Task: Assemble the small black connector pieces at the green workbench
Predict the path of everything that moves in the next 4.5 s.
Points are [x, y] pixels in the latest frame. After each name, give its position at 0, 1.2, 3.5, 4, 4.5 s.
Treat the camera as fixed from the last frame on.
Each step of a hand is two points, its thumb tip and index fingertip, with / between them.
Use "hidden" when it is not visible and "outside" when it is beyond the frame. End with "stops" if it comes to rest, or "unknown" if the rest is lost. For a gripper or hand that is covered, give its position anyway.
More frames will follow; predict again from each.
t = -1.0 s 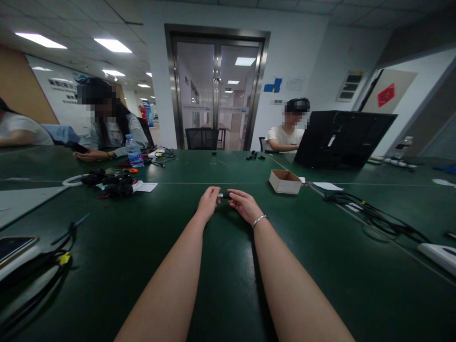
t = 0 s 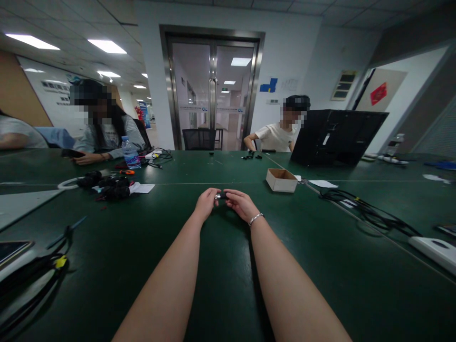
small black connector with metal tip: [222, 196] [223, 194] hidden hidden [275, 210]

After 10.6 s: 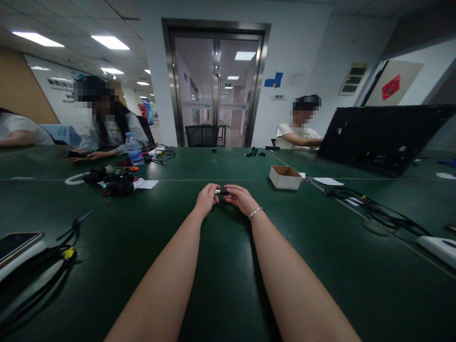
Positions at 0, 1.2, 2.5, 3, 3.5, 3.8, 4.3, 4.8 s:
small black connector with metal tip: [222, 192] [221, 203] hidden [210, 204] [224, 202] [221, 197] stops
left hand: [215, 186]/[220, 188] [230, 202]/[225, 203] unknown
right hand: [226, 190]/[225, 187] [221, 210]/[219, 198] unknown

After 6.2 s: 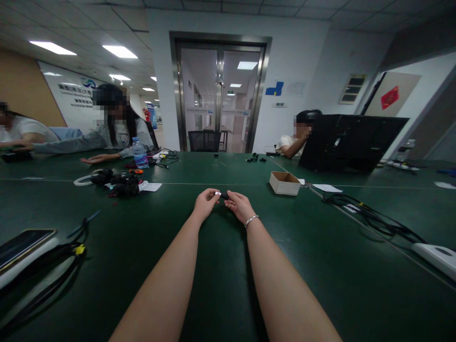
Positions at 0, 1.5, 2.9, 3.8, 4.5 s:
left hand: [222, 194]/[219, 193] [222, 195]/[221, 196] [219, 193]/[218, 197] [218, 190]/[217, 204] [219, 192]/[218, 199]

